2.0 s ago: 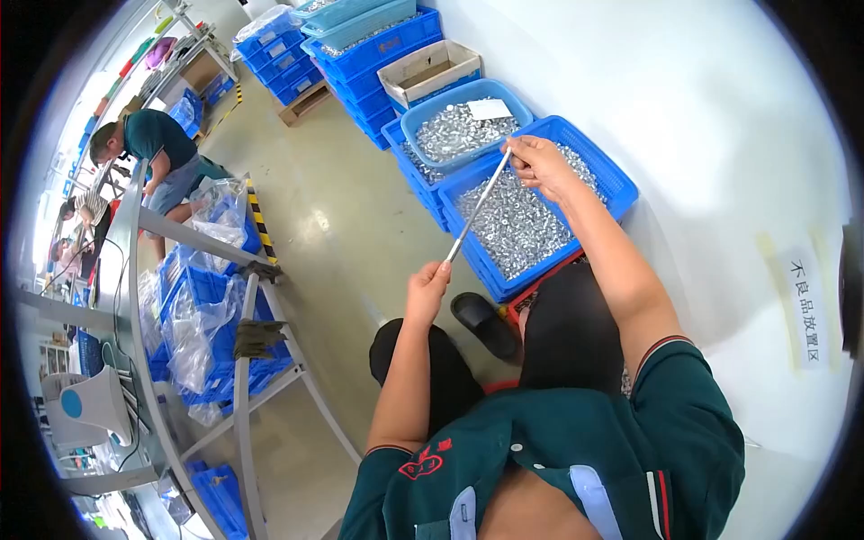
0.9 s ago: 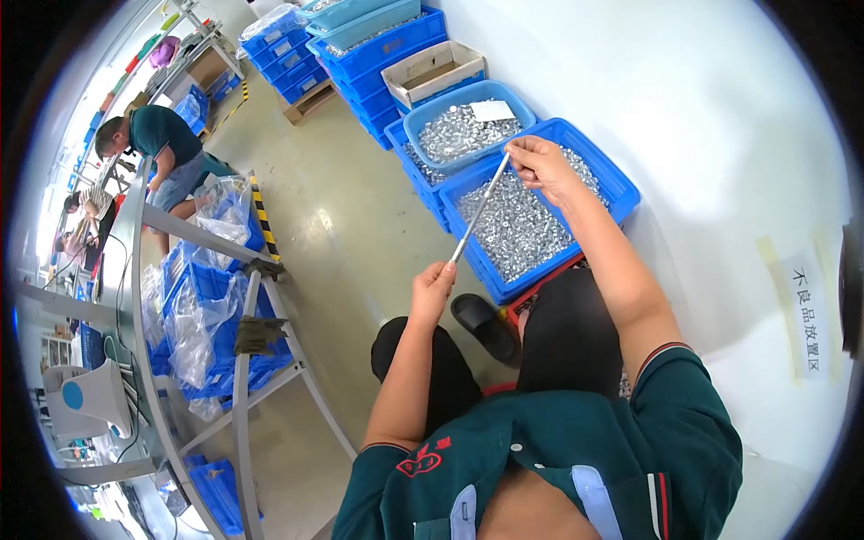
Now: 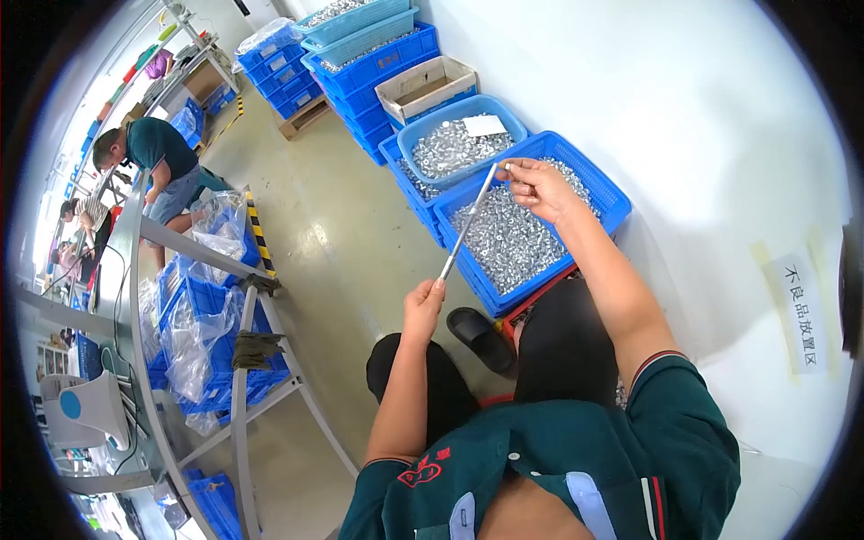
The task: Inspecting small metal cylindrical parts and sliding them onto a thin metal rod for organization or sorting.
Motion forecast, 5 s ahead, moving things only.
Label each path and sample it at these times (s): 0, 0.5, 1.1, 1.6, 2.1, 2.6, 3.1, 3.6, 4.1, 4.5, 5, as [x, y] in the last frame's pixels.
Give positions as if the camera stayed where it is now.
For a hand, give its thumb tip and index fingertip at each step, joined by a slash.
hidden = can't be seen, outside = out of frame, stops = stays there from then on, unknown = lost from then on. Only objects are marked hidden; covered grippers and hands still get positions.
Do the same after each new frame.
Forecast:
handful of small metal parts: [514, 180] [518, 176] [516, 178] [520, 181] [511, 191] [504, 200] [521, 188] [499, 190] [499, 210] [516, 181] [511, 178]
right hand: [515, 164]/[505, 163] [516, 166]/[505, 161] [516, 168]/[503, 162] [515, 179]/[510, 179] [463, 233]/[465, 235] [496, 185]/[494, 193] [514, 162]/[518, 175] [487, 182]/[491, 184] [489, 192]/[482, 200] [517, 155]/[509, 174] [503, 160]/[502, 172]

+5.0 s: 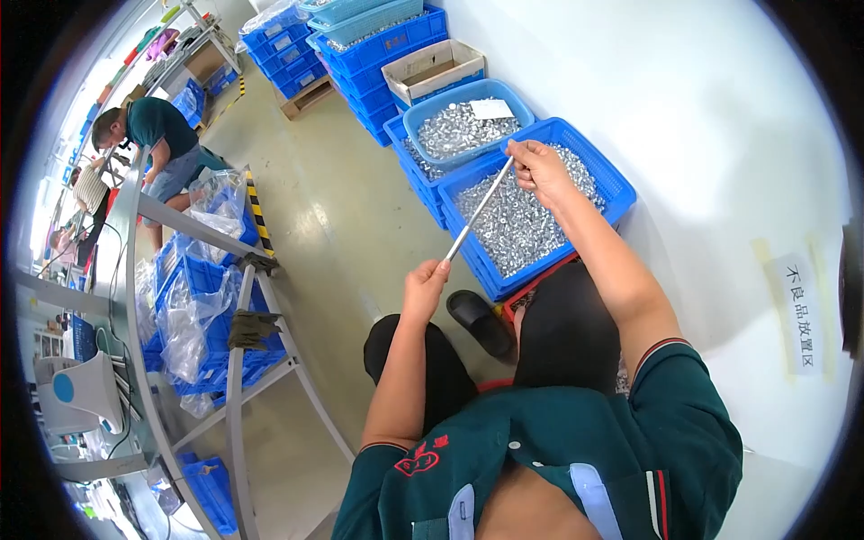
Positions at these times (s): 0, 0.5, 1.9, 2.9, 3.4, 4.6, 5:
handful of small metal parts: [518, 162] [492, 211] [525, 173] [513, 182] [524, 171] [512, 190] [530, 167]
right hand: [511, 144]/[510, 155] [484, 207]/[478, 205] [517, 158]/[516, 162] [507, 165]/[504, 173] [521, 148]/[514, 161] [507, 186]/[499, 187] [529, 149]/[526, 158]

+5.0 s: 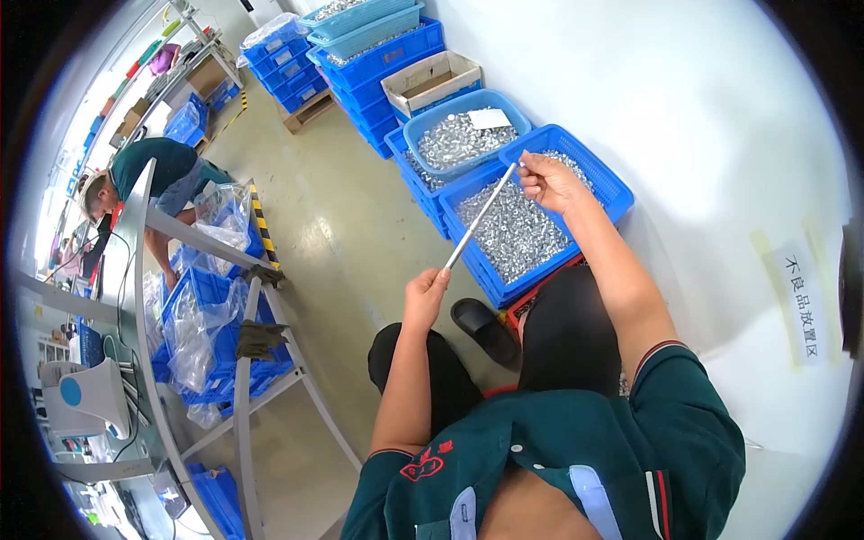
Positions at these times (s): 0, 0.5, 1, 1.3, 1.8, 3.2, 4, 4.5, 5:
handful of small metal parts: hidden hidden hidden hidden [496, 244] [527, 196] [523, 177] [513, 206] [527, 191]
right hand: [523, 154]/[521, 163] [515, 167]/[517, 166] [502, 234]/[507, 225] [505, 272]/[504, 246] [494, 241]/[493, 241] [514, 174]/[514, 181] [505, 166]/[506, 165] [494, 191]/[489, 197] [512, 167]/[506, 173]

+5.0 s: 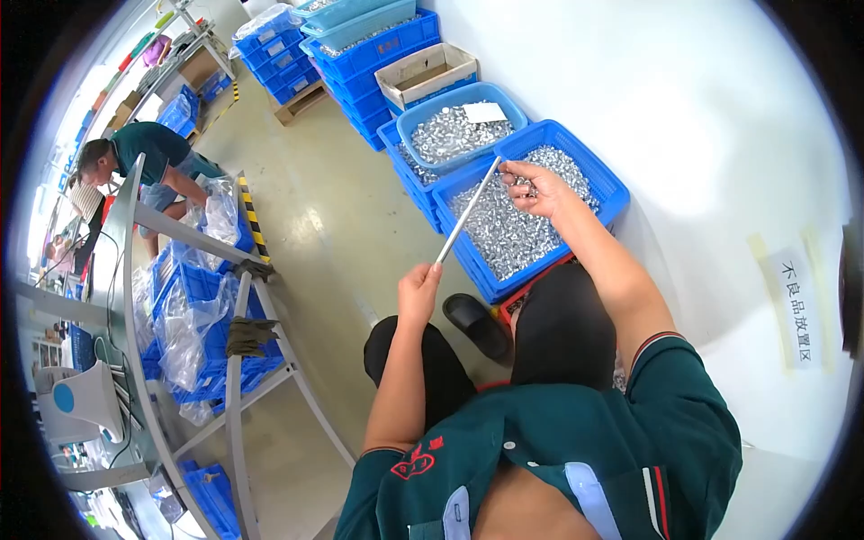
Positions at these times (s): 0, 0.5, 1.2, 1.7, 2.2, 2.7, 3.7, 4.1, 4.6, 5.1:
handful of small metal parts: [524, 189] [525, 185] [505, 197] [510, 195] [520, 185] [497, 206] [520, 181] [510, 203] [517, 189] [518, 186]
right hand: [510, 164]/[503, 170] [513, 155]/[505, 166] [484, 182]/[479, 189] [498, 174]/[488, 181] [507, 159]/[505, 165] [474, 192]/[473, 197] [501, 163]/[505, 166] [485, 195]/[480, 197] [502, 165]/[495, 171] [505, 160]/[494, 165]

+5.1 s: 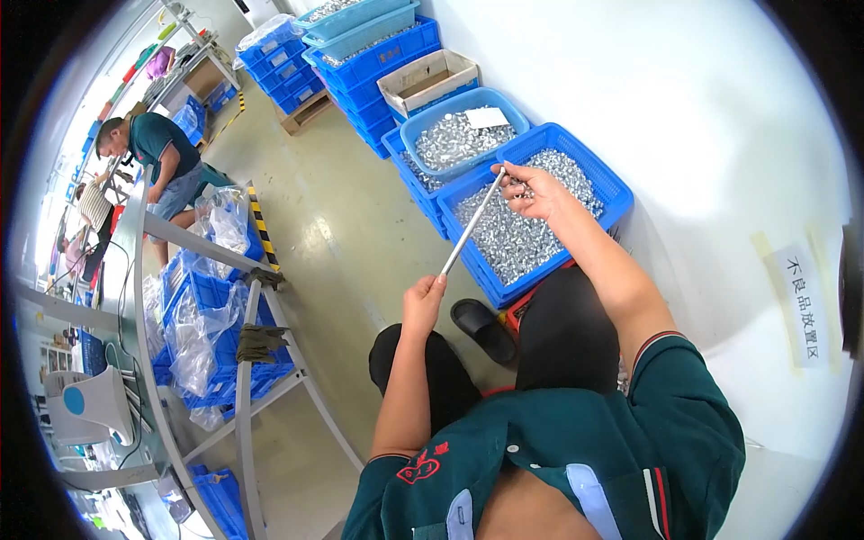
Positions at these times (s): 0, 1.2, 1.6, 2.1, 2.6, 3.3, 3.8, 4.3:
handful of small metal parts: [521, 190] [521, 195] [526, 189] [508, 203] [521, 188] [521, 187] [508, 206] [516, 201]
right hand: [507, 165]/[497, 171] [506, 168]/[503, 178] [513, 159]/[507, 171] [487, 174]/[480, 194] [511, 161]/[508, 174] [504, 162]/[501, 171] [484, 187]/[481, 197] [503, 186]/[498, 193]

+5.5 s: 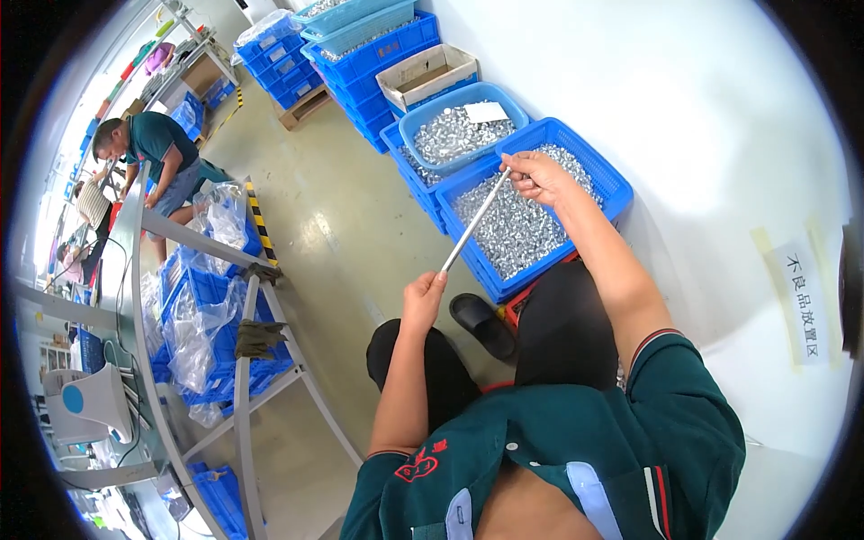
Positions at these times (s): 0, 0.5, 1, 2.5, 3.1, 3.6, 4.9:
handful of small metal parts: [524, 180] [515, 179] [502, 198] [522, 183] [518, 190] [520, 181] [523, 177]
right hand: [504, 156]/[503, 169] [502, 154]/[494, 165] [482, 186]/[475, 194] [504, 157]/[495, 171] [502, 173]/[497, 179] [511, 149]/[501, 163] [513, 148]/[508, 157]

